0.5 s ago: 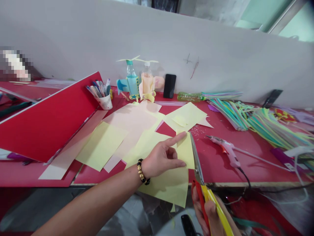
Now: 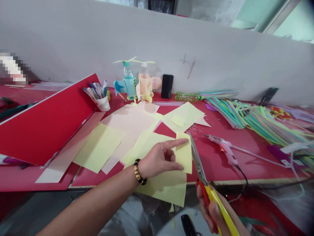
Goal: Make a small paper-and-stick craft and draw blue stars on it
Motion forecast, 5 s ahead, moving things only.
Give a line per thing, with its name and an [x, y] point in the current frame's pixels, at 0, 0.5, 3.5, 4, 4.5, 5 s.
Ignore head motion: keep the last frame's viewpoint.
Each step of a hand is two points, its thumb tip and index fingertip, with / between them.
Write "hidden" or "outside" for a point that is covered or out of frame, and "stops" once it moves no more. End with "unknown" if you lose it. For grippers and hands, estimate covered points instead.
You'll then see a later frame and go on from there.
scissors with red and yellow handles: [207, 189] [211, 189] hidden [216, 166] [214, 165] [236, 172]
small folded yellow paper: [184, 153] [185, 155] [186, 166] [182, 152] [181, 151] [181, 154]
left hand: [185, 171]/[187, 141] [185, 173]/[187, 142] [181, 185]/[192, 155] [179, 168]/[176, 127] [178, 166]/[175, 126] [177, 168]/[176, 127]

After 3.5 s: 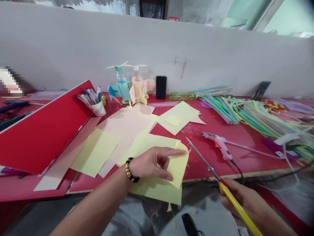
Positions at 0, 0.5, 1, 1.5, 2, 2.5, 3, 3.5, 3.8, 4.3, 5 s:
small folded yellow paper: [179, 164] [174, 151] [173, 151] [174, 154] [170, 154] [171, 153] [173, 144] [171, 142] stops
left hand: [174, 183]/[185, 153] [171, 167]/[169, 127] [170, 164]/[167, 126] [170, 167]/[168, 127] [169, 154]/[166, 128] [167, 146]/[167, 131] [168, 144]/[167, 145] [165, 139]/[158, 145] stops

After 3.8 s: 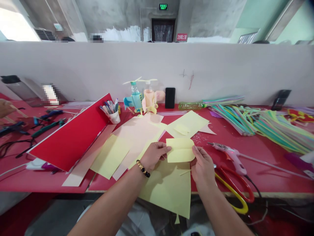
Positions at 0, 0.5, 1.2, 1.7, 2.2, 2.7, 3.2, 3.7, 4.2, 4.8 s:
small folded yellow paper: [180, 150] [180, 150] [180, 150] [180, 150] [179, 149] [178, 148] [178, 148] [193, 118] [184, 128] [184, 128]
large yellow paper sheet: [167, 182] [167, 182] [167, 182] [167, 182] [167, 182] [167, 182] [167, 182] [167, 182] [164, 180] [163, 172]
left hand: [173, 147]/[166, 152] [173, 146]/[166, 152] [173, 147]/[166, 151] [172, 146]/[166, 151] [171, 146]/[165, 150] [170, 145]/[164, 149] [169, 142]/[164, 148] [164, 137]/[164, 147] [165, 137]/[165, 147] [154, 189]/[155, 161]
right hand: [193, 147]/[193, 148] [192, 147]/[193, 148] [191, 147]/[193, 149] [192, 147]/[193, 149] [191, 149]/[193, 149] [190, 149]/[192, 148] [191, 148]/[192, 148] [197, 115]/[196, 116] [180, 143]/[181, 139] [184, 193]/[178, 182]

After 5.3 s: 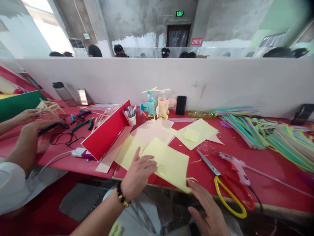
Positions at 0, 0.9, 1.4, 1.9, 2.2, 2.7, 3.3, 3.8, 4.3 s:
large yellow paper sheet: [165, 164] [137, 156] [132, 153] stops
small pink paper square: [166, 123] [166, 123] [168, 123] [176, 134] [182, 144] [178, 169] [177, 171] [183, 170] [187, 168]
small pink paper square: hidden hidden hidden hidden [182, 145] [178, 171] [176, 173] [177, 177] [177, 177]
left hand: [153, 169]/[158, 172] [151, 148]/[157, 141] [175, 128]/[172, 125] unknown
right hand: [191, 206]/[190, 190] [185, 181]/[183, 173] [185, 181]/[183, 171] [186, 180]/[183, 172] [188, 179]/[185, 172] [187, 182]/[185, 178] [187, 183]/[185, 183] [195, 168]/[194, 168] [197, 159]/[196, 158]

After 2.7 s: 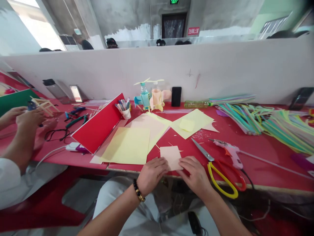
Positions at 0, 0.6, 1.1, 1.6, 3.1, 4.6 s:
scissors with red and yellow handles: [214, 163] [214, 163] [214, 163] [214, 163] [206, 156] [173, 136]
small pink paper square: [171, 157] [170, 159] [175, 158] [180, 155] [174, 153] [181, 158]
left hand: [169, 172]/[172, 167] [163, 168]/[165, 165] [170, 153]/[167, 155] [182, 139]/[182, 143] [175, 137]/[175, 139] [183, 145]/[184, 146]
right hand: [180, 169]/[178, 165] [180, 169]/[178, 170] [187, 154]/[185, 154] [189, 145]/[188, 145] [213, 165]/[209, 153] [188, 148]/[186, 148]

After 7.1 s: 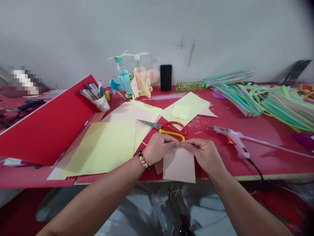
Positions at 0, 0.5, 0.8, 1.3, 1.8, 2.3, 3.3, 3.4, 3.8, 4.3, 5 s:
small pink paper square: [179, 165] [183, 162] [183, 163] [182, 164] [182, 162] [182, 162] [185, 161] [184, 160] [184, 162] stops
right hand: [183, 144]/[180, 145] [186, 142]/[184, 143] [186, 143]/[184, 144] [185, 143]/[183, 144] [186, 144]/[183, 144] [185, 144]/[183, 143] [189, 141]/[186, 142] [190, 140]/[187, 142] [188, 142]/[185, 143] stops

